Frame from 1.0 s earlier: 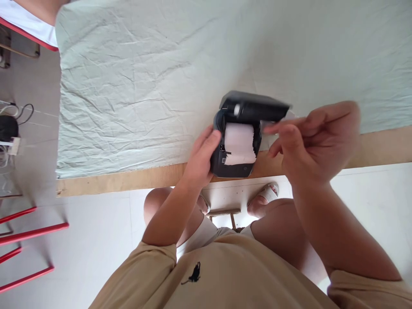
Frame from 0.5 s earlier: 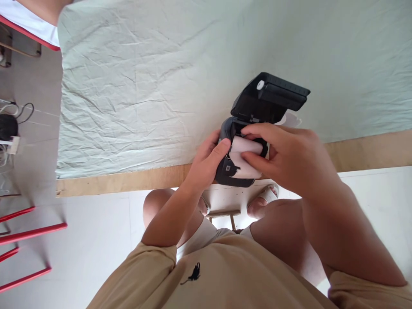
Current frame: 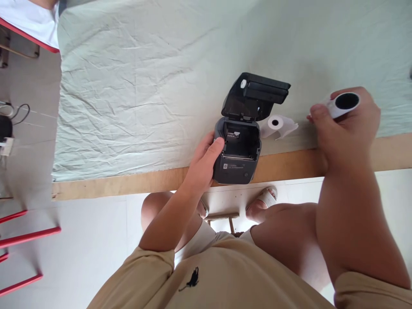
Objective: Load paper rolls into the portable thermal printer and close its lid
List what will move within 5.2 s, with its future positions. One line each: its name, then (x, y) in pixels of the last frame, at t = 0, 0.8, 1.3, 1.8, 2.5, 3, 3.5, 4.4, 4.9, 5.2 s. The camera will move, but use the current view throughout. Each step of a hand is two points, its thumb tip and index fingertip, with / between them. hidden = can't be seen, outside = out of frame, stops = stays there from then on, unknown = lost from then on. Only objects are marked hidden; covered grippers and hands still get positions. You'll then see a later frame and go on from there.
thin white paper roll with wide black core: (338, 106) (320, 109) stops
thick white paper roll with narrow core: (273, 126) (274, 126) (258, 137) (238, 148) (241, 166) (241, 166) (241, 166) (244, 148) (308, 107) (276, 120)
left hand: (224, 130)/(231, 136) (226, 132)/(230, 137) (234, 137)/(232, 133) (236, 144)/(224, 124) (244, 160)/(222, 122) (235, 145)/(228, 125) (212, 124)/(230, 133) (231, 134)/(236, 138) (223, 129)/(228, 135) (222, 131)/(228, 137)
right hand: (261, 138)/(260, 108) (268, 134)/(262, 120) (260, 142)/(254, 132) (241, 154)/(244, 165) (251, 147)/(252, 118) (241, 153)/(245, 122) (246, 151)/(247, 120) (253, 135)/(247, 140) (284, 126)/(286, 107) (258, 130)/(263, 116)

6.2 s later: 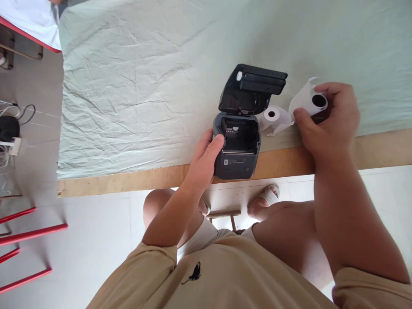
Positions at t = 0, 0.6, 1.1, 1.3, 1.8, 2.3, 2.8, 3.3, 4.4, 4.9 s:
thin white paper roll with wide black core: (311, 105) (312, 105) (346, 91) (253, 133) (237, 144) (241, 161) (241, 161) (241, 161) (363, 83) (323, 94)
left hand: (223, 128)/(229, 134) (223, 128)/(229, 134) (224, 128)/(229, 133) (230, 134)/(229, 132) (241, 151)/(222, 117) (242, 155)/(223, 118) (236, 139)/(229, 126) (215, 121)/(222, 139) (224, 128)/(231, 134) (226, 128)/(231, 136)
right hand: (294, 115)/(309, 91) (299, 121)/(313, 84) (314, 114)/(371, 61) (259, 138)/(257, 140) (239, 154)/(242, 160) (277, 135)/(284, 142) (244, 146)/(277, 154) (244, 157)/(273, 151) (307, 107)/(312, 78) (297, 111)/(301, 75)

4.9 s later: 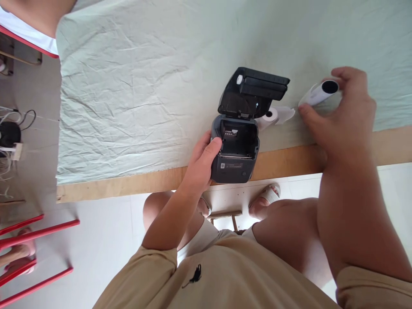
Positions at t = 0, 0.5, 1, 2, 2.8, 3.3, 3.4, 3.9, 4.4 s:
thick white paper roll with narrow core: (268, 118) (272, 115) (288, 126) (237, 162) (237, 162) (237, 162) (237, 162) (237, 162) (242, 147)
left hand: (222, 130)/(228, 137) (222, 130)/(228, 138) (226, 132)/(228, 134) (240, 157)/(220, 119) (232, 142)/(226, 127) (215, 127)/(226, 125) (212, 126)/(222, 132) (220, 129)/(228, 134) (228, 136)/(234, 136)
right hand: (294, 111)/(298, 74) (260, 125)/(265, 102) (264, 140)/(286, 119) (271, 127)/(279, 97) (238, 150)/(238, 119) (242, 150)/(241, 115) (244, 151)/(242, 117) (268, 127)/(274, 128) (248, 148)/(237, 142)

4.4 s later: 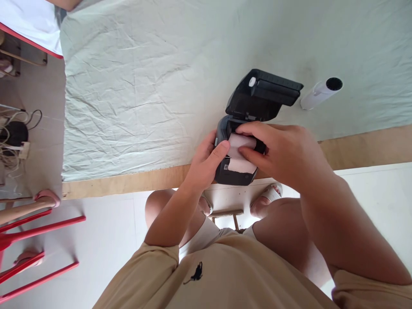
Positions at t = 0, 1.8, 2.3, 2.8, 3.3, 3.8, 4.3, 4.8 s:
thin white paper roll with wide black core: (322, 93) (332, 94) (240, 136) (236, 161) stops
thick white paper roll with narrow core: (243, 145) (272, 115) stops
left hand: (229, 134)/(235, 135) (225, 128)/(228, 133) (222, 129)/(226, 127) (240, 153)/(223, 120) (234, 145)/(226, 128) (228, 137)/(225, 126) (210, 123)/(215, 144) (223, 126)/(232, 133)
right hand: (249, 147)/(238, 141) (288, 116)/(322, 75) (253, 134)/(245, 146) (268, 126)/(276, 87) (242, 142)/(276, 149) (243, 144)/(273, 154) (241, 154)/(271, 151) (264, 121)/(279, 133)

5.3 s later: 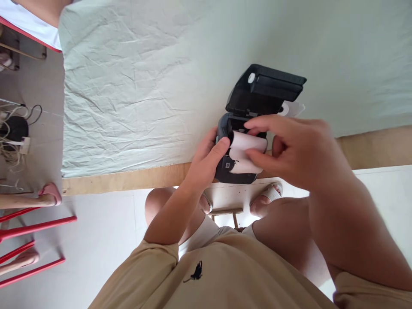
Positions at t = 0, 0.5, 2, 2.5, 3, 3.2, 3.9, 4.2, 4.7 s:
thin white paper roll with wide black core: (248, 146) (350, 92) (332, 97) stops
thick white paper roll with narrow core: (285, 109) (285, 109) (242, 135) (242, 144) stops
left hand: (230, 129)/(235, 130) (224, 124)/(229, 129) (229, 128)/(233, 129) (246, 156)/(223, 118) (246, 157)/(218, 113) (246, 156)/(220, 114) (217, 119)/(230, 120) (215, 115)/(222, 140) (215, 117)/(232, 134)
right hand: (252, 150)/(246, 137) (314, 98)/(318, 93) (254, 129)/(248, 141) (282, 124)/(293, 92) (258, 147)/(300, 59) (264, 136)/(263, 94) (246, 142)/(246, 108) (247, 151)/(248, 113) (276, 124)/(283, 107)

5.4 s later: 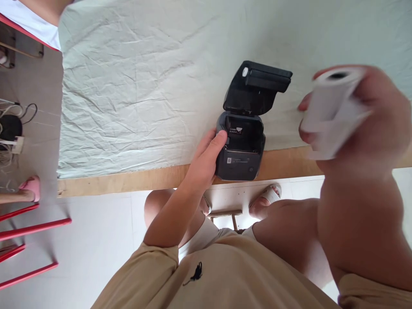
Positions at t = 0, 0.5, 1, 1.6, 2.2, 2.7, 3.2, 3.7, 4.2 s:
thin white paper roll with wide black core: (336, 101) (336, 101) (329, 96) (277, 124) (240, 143) (243, 163) stops
thick white paper roll with narrow core: (330, 101) (278, 116) (285, 114) stops
left hand: (228, 122)/(235, 135) (228, 123)/(235, 133) (229, 124)/(236, 133) (238, 130)/(234, 132) (239, 135)/(230, 122) (251, 152)/(228, 118) (244, 141)/(234, 129) (221, 122)/(233, 126) (218, 121)/(234, 135)
right hand: (313, 100)/(297, 93) (264, 132)/(280, 94) (300, 115)/(339, 79) (268, 132)/(271, 109) (247, 154)/(242, 158) (298, 118)/(306, 89) (243, 147)/(279, 161) (254, 148)/(278, 154) (282, 134)/(308, 146)

